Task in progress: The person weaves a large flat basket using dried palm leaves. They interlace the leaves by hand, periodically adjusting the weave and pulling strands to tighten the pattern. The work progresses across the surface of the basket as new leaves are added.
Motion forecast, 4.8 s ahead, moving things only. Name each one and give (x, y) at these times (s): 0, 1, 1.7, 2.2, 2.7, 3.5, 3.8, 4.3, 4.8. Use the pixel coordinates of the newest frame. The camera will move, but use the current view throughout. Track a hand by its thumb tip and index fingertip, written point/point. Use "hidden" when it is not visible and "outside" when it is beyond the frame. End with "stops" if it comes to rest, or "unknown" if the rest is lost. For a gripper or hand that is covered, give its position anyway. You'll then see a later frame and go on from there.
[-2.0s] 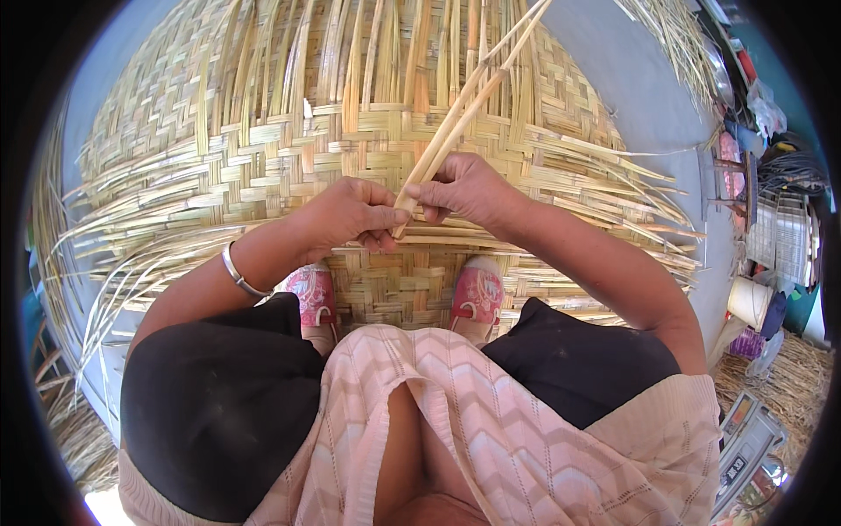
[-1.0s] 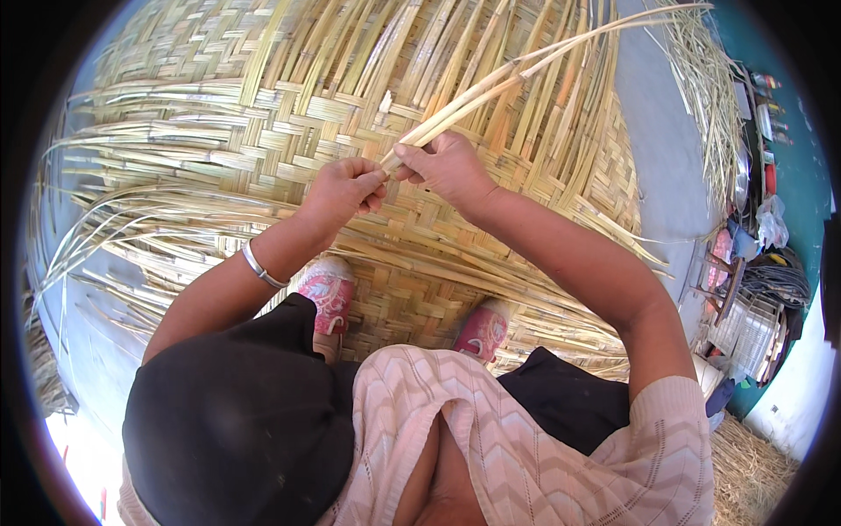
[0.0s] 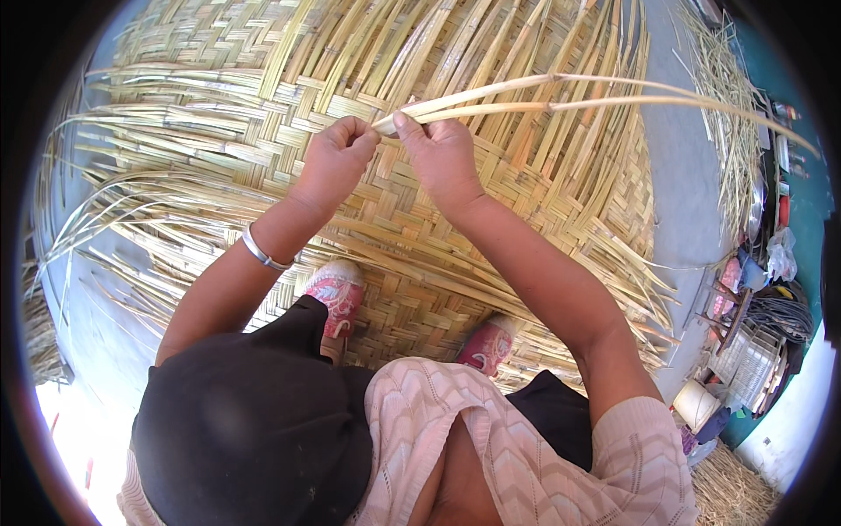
pale split palm strip: (559, 92) (580, 98) (567, 123) (461, 42) (460, 48) (440, 39) (440, 42) (452, 37) (452, 37)
left hand: (376, 134)/(377, 142) (372, 160)/(374, 150) (379, 154)/(400, 119) (390, 133)/(395, 118) (395, 124)/(396, 116) (385, 128)/(373, 127) (406, 116)/(384, 114) (409, 117)/(386, 121) (395, 255)/(387, 233)
right hand: (397, 114)/(394, 123) (414, 106)/(419, 102) (414, 110)/(416, 108) (415, 105)/(428, 105) (413, 110)/(426, 106) (405, 99)/(422, 100) (406, 100)/(424, 101) (509, 196)/(513, 189) (532, 317)/(534, 300)

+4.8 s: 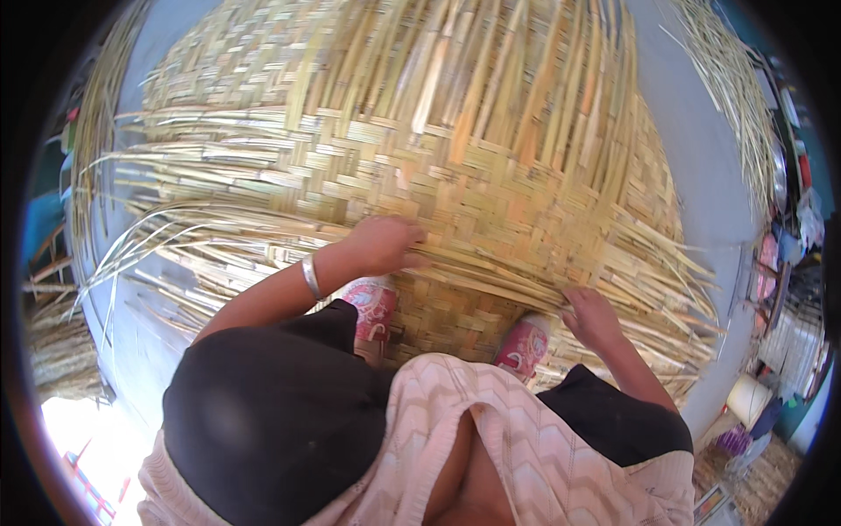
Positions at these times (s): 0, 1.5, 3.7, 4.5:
long yellow-green palm strip: (486, 274) (539, 276) (480, 182) (599, 211)
left hand: (423, 260)/(415, 242) (395, 222)/(373, 221) (211, 117)/(187, 117) (520, 179)/(494, 189)
right hand: (566, 313)/(566, 296) (568, 299)/(549, 300) (656, 248)/(651, 237) (659, 233)/(650, 227)

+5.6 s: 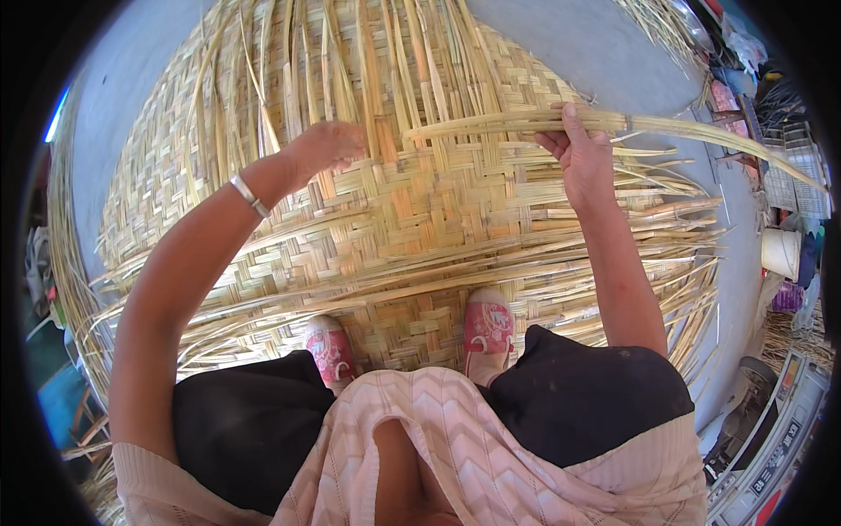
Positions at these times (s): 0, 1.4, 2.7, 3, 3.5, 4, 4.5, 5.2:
long yellow-green palm strip: (605, 121) (546, 200) (542, 198) (539, 212) hidden hidden hidden hidden
golden tan palm strip: (368, 72) (377, 54) (371, 36) (382, 51) (351, 54) (301, 99) (311, 91) (292, 91)
left hand: (362, 143)/(366, 138) (364, 162)/(365, 161) (363, 165)/(361, 166) (361, 137)/(368, 139) (341, 102)/(340, 103) (361, 197)/(372, 205) (362, 199)/(375, 208) (350, 195)/(363, 204)
right hand: (572, 105)/(553, 105) (538, 189)/(529, 193) (534, 194)/(529, 196) (529, 204)/(511, 225) (394, 89)/(371, 117) (345, 158)/(355, 166) (348, 165)/(357, 170) (344, 165)/(350, 166)

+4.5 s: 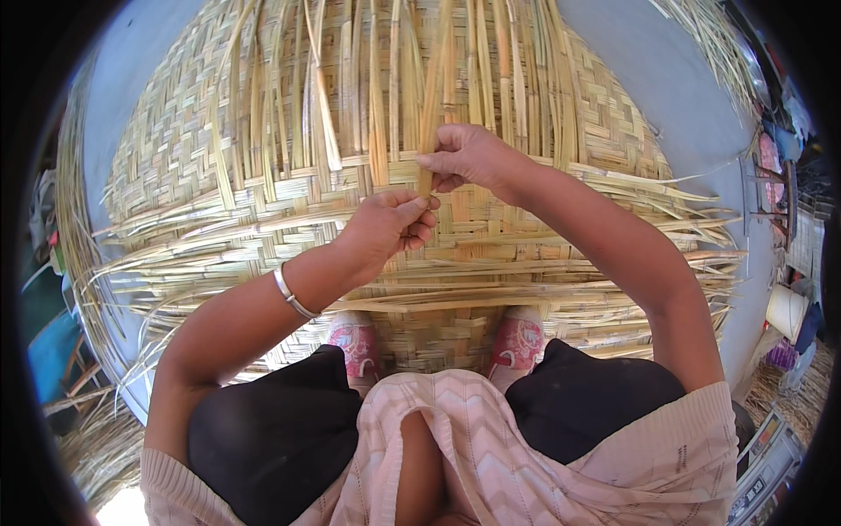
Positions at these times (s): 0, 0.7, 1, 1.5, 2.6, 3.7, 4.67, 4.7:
golden tan palm strip: (434, 85) (436, 66) (424, 62) (453, 71) (445, 78) (481, 98) (479, 108) (478, 108)
left hand: (422, 197)/(434, 208) (408, 190)/(420, 201) (400, 172)/(410, 182) (391, 170)/(406, 186) (392, 183)/(404, 192) (388, 226)/(400, 228) (423, 211)/(430, 197) (422, 212)/(430, 197)
right hand: (415, 158)/(421, 163) (410, 157)/(413, 157) (402, 165)/(412, 164) (408, 131)/(407, 132) (403, 137)/(405, 139) (445, 159)/(447, 156) stops

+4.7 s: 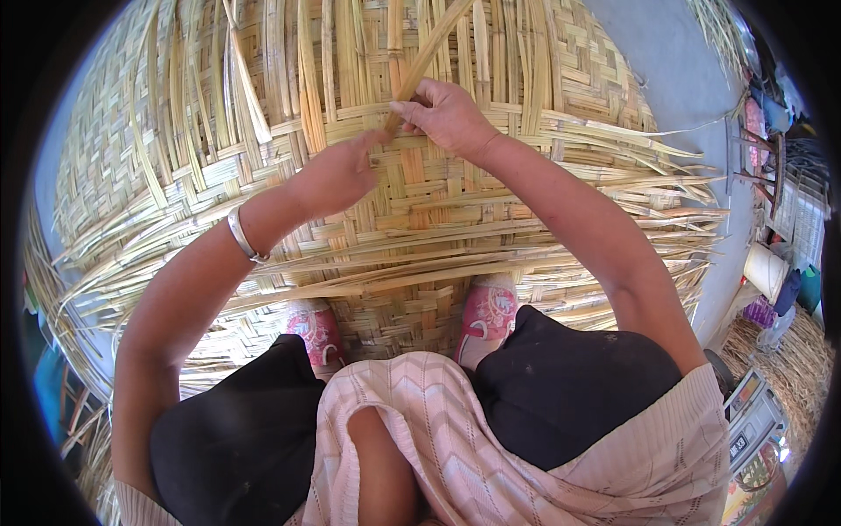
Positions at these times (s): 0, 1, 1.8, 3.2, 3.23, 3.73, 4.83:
long yellow-green palm strip: hidden hidden hidden (540, 178) (538, 174) (559, 174) (585, 172)
golden tan palm strip: (431, 50) (370, 45) (386, 51) (389, 16) stops
left hand: (370, 176)/(379, 156) (379, 58)/(368, 70) (392, 66)/(377, 75) (393, 197)/(398, 189) (393, 193)/(394, 186) (386, 224)/(386, 212) (420, 207)/(412, 216)
right hand: (394, 108)/(397, 108) (379, 114)/(395, 113) (437, 152)/(443, 147) (477, 198)/(474, 172) (485, 193)/(483, 164) (559, 166)/(537, 177) (593, 151)/(585, 166)

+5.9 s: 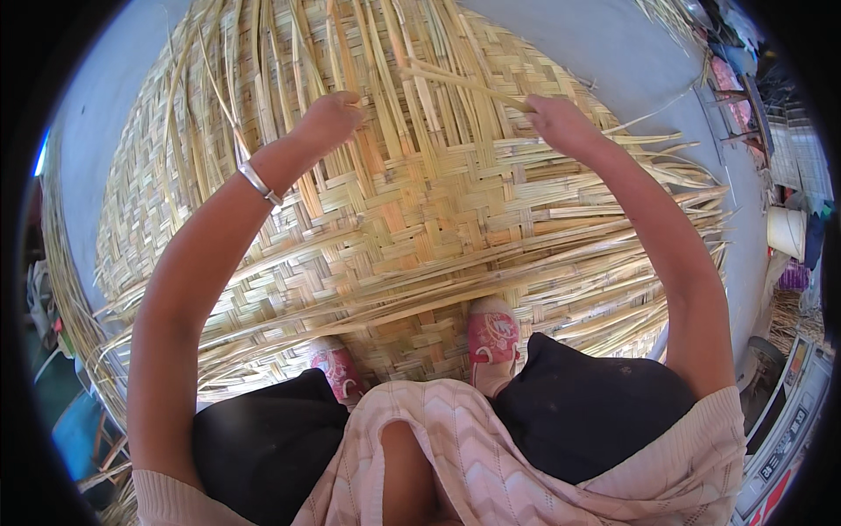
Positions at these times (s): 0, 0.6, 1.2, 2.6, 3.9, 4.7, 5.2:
long yellow-green palm strip: (493, 92) (483, 67) (492, 63) (506, 62) (520, 66) (509, 90) (515, 116)
golden tan palm strip: (344, 79) (366, 63) (340, 41) (348, 48) (382, 23) (325, 53) (343, 60)
left hand: (361, 112)/(358, 102) (359, 98)/(364, 113) (365, 98)/(376, 111) (414, 49)/(429, 59) (455, 45)/(481, 63) (342, 77)/(350, 83) (355, 159)/(350, 168)
right hand: (529, 112)/(529, 113) (509, 99)/(505, 98) (500, 87)/(494, 90) (514, 80)/(512, 88) (524, 74)/(518, 83) (521, 91)/(528, 100) (514, 114)/(517, 116)

